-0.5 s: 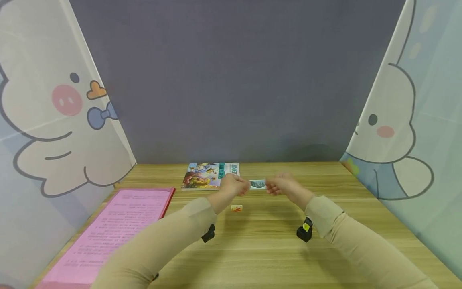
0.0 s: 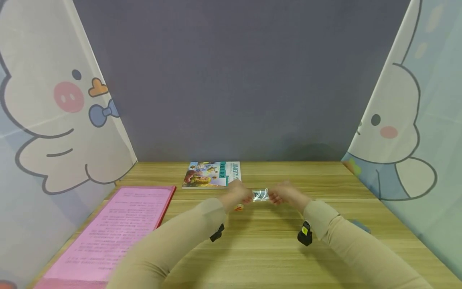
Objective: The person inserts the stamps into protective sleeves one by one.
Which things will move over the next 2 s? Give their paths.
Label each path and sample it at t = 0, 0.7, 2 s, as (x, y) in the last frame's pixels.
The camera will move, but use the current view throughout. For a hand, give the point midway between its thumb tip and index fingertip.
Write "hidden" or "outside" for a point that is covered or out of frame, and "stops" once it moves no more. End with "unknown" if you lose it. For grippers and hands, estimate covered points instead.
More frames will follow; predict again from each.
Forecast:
blue-green stamp in clear sleeve: (261, 195) (266, 203) (267, 204)
right hand: (268, 198) (274, 207) (274, 207)

